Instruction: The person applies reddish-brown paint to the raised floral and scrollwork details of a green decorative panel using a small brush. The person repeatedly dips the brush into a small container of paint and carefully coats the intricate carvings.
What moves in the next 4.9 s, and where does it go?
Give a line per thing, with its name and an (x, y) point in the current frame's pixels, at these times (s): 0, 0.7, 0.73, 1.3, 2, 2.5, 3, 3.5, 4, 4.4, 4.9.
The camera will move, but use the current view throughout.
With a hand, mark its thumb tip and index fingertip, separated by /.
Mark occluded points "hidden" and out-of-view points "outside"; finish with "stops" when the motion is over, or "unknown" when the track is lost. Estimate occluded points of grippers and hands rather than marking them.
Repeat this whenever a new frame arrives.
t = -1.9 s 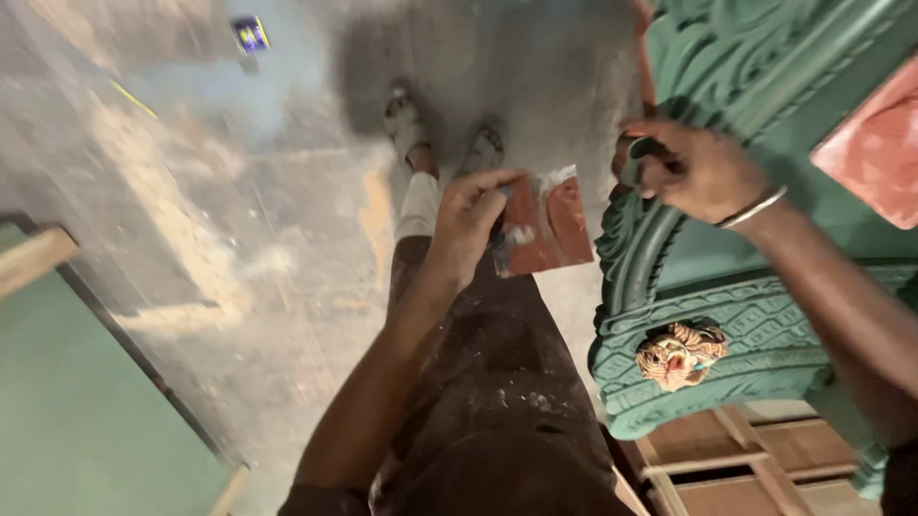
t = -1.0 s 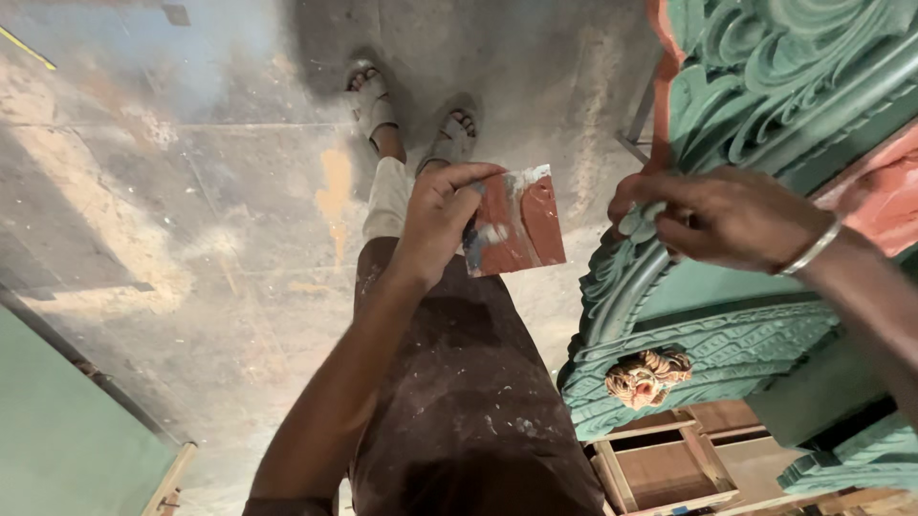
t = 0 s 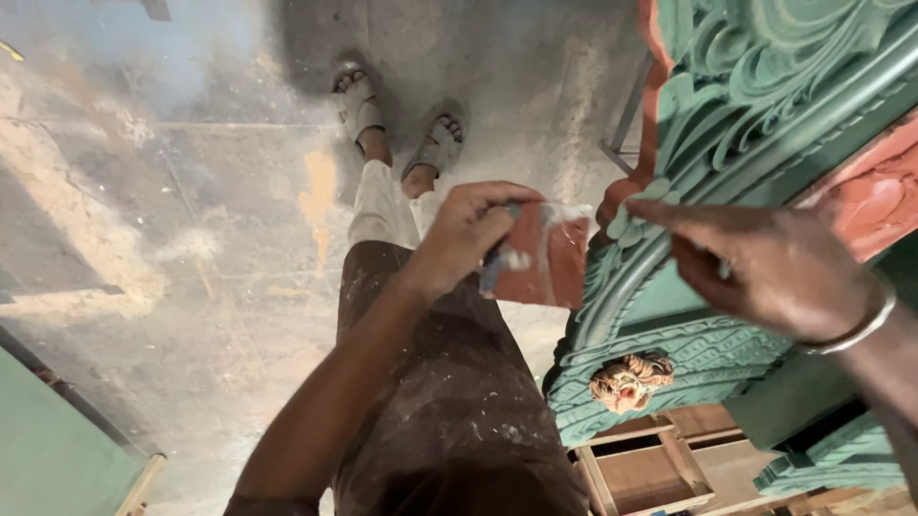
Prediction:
metal scraper blade with reddish-brown paste: (538, 255) (491, 247) (493, 248) (487, 263) (496, 288) (533, 304) (488, 273) (496, 287) (493, 290) (524, 296) (494, 305)
left hand: (509, 219)/(538, 205) (451, 227)/(471, 208) (452, 228)/(473, 210) (454, 239)/(472, 222) (469, 257)/(493, 241) (507, 273)/(534, 256) (450, 251)/(468, 232) (465, 265)/(484, 249) (464, 265)/(481, 251) (496, 275)/(517, 261) (461, 279)/(480, 263)
right hand: (668, 247)/(628, 195) (635, 227)/(609, 197) (642, 230)/(616, 198) (664, 246)/(625, 221) (605, 315)/(557, 287) (636, 300)/(593, 268) (637, 270)/(604, 232) (627, 269)/(603, 225) (619, 290)/(577, 260) (621, 306)/(566, 278) (610, 269)/(578, 240)

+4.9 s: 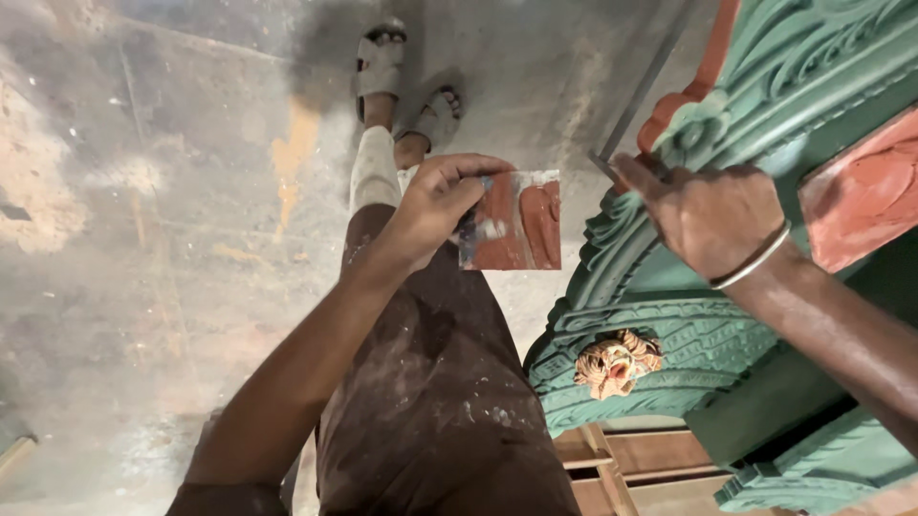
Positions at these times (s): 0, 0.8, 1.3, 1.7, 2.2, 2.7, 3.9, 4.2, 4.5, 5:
metal scraper blade with reddish-brown paste: (512, 221) (507, 216) (501, 233) (490, 242) (538, 265) (500, 228) (494, 228) (541, 276) (524, 265) (497, 219)
left hand: (480, 183)/(504, 169) (480, 185)/(499, 171) (476, 196)/(500, 190) (465, 209)/(487, 201) (514, 224)/(537, 219) (469, 193)/(497, 177) (461, 196)/(486, 181) (520, 230)/(546, 219) (497, 223)/(527, 207) (459, 196)/(481, 177)
right hand: (659, 178)/(627, 142) (649, 233)/(621, 188) (653, 223)/(626, 192) (641, 236)/(617, 205) (624, 291)/(578, 238) (641, 207)/(618, 179) (650, 234)/(612, 199) (611, 281)/(585, 233) (621, 269)/(582, 236) (644, 247)/(607, 212)

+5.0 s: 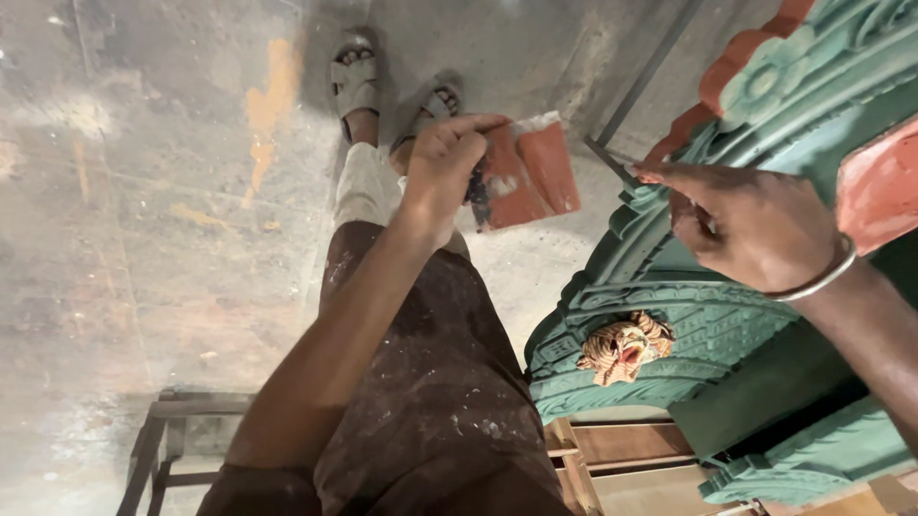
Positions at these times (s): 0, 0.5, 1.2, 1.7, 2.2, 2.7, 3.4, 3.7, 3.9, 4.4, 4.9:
metal scraper blade with reddish-brown paste: (524, 173) (526, 186) (518, 186) (522, 179) (573, 217) (524, 176) (527, 177) (520, 177) (521, 183) (551, 208) (536, 144)
left hand: (483, 142)/(508, 124) (492, 150)/(518, 141) (487, 149)/(513, 143) (493, 145)/(516, 137) (547, 171)/(575, 157) (488, 137)/(518, 124) (488, 138)/(517, 124) (487, 143)/(517, 129) (489, 144)/(519, 135) (527, 158)/(558, 146) (485, 123)/(508, 99)
right hand: (692, 212)/(653, 171) (688, 203)/(659, 160) (680, 226)/(661, 181) (676, 215)/(635, 170) (669, 243)/(631, 188) (671, 212)/(640, 167) (717, 198)/(670, 163) (709, 188)/(666, 151) (667, 191)/(658, 163) (621, 226)/(601, 151) (674, 223)/(631, 182)

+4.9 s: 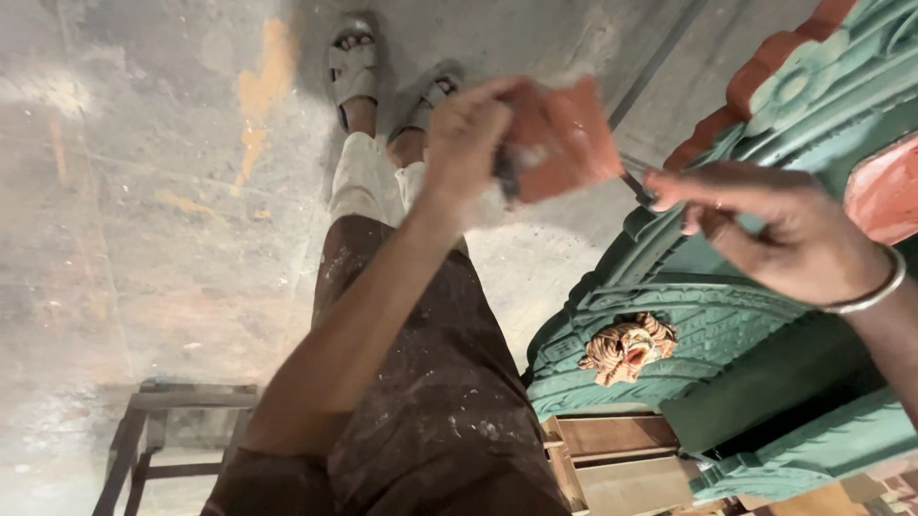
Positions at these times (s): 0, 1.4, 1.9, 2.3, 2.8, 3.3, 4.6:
metal scraper blade with reddish-brown paste: (556, 139) (511, 230) (530, 242) (511, 257) (529, 251) (513, 248) (540, 201)
left hand: (505, 115)/(529, 91) (474, 200)/(499, 183) (496, 214)/(518, 202) (483, 229)/(506, 214) (499, 219)/(522, 210) (487, 207)/(518, 194) (512, 168)/(541, 154)
right hand: (702, 228)/(666, 184) (694, 239)/(655, 201) (682, 290)/(643, 235) (676, 278)/(638, 226) (628, 228)/(589, 191) (640, 234)/(630, 185) (682, 225)/(665, 182)

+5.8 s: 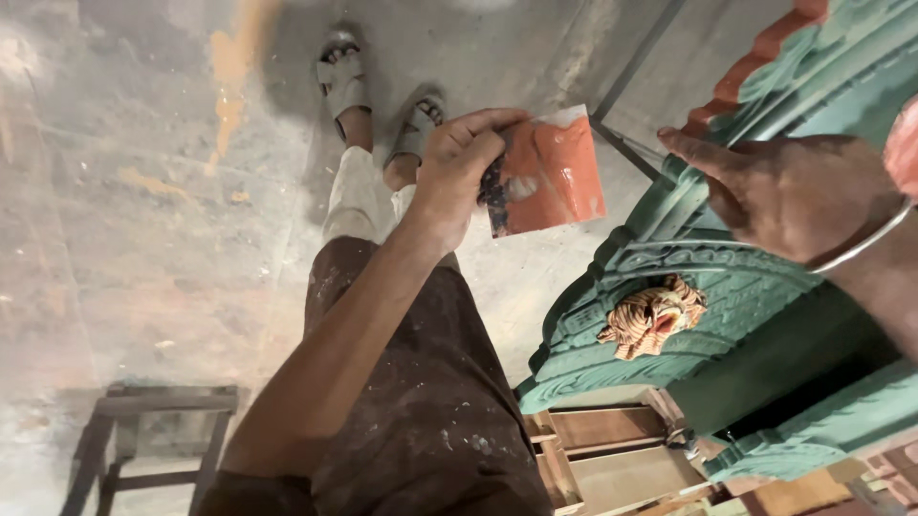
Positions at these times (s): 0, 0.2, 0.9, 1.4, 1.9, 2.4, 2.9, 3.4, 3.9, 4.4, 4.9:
metal scraper blade with reddish-brown paste: (544, 172) (540, 186) (528, 201) (522, 206) (514, 196) (533, 204) (527, 214) (586, 274) (571, 196) (533, 216) (534, 216)
left hand: (501, 141)/(530, 122) (500, 156)/(527, 136) (487, 176)/(513, 156) (481, 178)/(508, 160) (473, 171)/(498, 154) (498, 172)/(521, 162) (495, 181)/(522, 166) (561, 219)/(590, 208) (535, 159)/(562, 139) (499, 181)/(528, 170) (503, 183)/(528, 173)
right hand: (724, 176)/(674, 132) (742, 196)/(693, 160) (716, 195)/(676, 157) (728, 190)/(686, 155) (718, 215)/(685, 180) (679, 242)/(638, 193) (705, 207)/(658, 152) (660, 321)/(662, 261) (692, 305)/(677, 277) (741, 167)/(700, 121) (759, 160)/(691, 125)

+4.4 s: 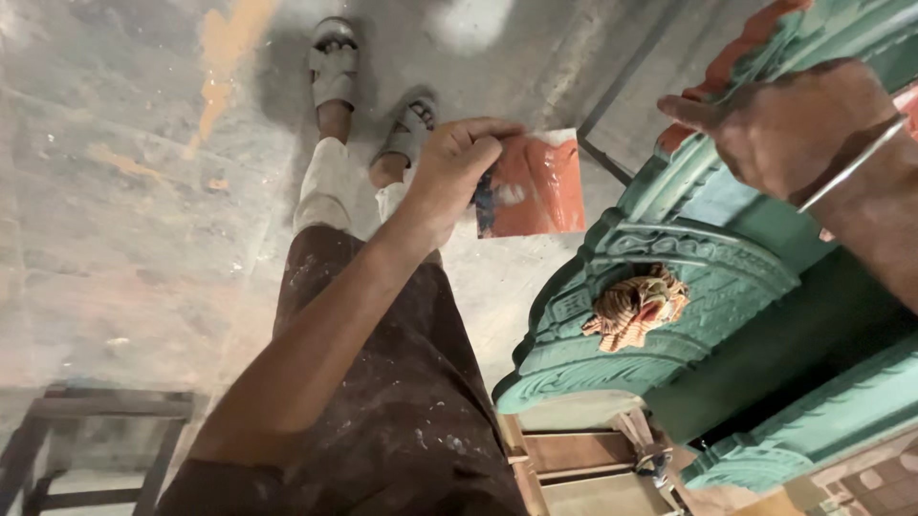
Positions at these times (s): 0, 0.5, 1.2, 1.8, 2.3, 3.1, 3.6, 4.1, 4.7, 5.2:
metal scraper blade with reddish-brown paste: (529, 183) (530, 186) (531, 170) (567, 226) (533, 169) (524, 177) (541, 193) (580, 236) (525, 175) (522, 175)
left hand: (498, 145)/(526, 138) (501, 149)/(525, 142) (512, 141)/(536, 130) (557, 179)/(574, 175) (496, 136)/(522, 123) (493, 143)/(517, 134) (515, 160)/(537, 151) (558, 188)/(589, 183) (486, 144)/(512, 131) (491, 141)/(513, 131)
right hand: (729, 144)/(691, 102) (743, 144)/(680, 110) (654, 216)/(623, 180) (681, 224)/(646, 180) (691, 188)/(661, 139) (711, 186)/(664, 155) (726, 209)/(677, 165) (647, 268)/(626, 208) (668, 209)/(637, 176) (673, 239)/(645, 197)

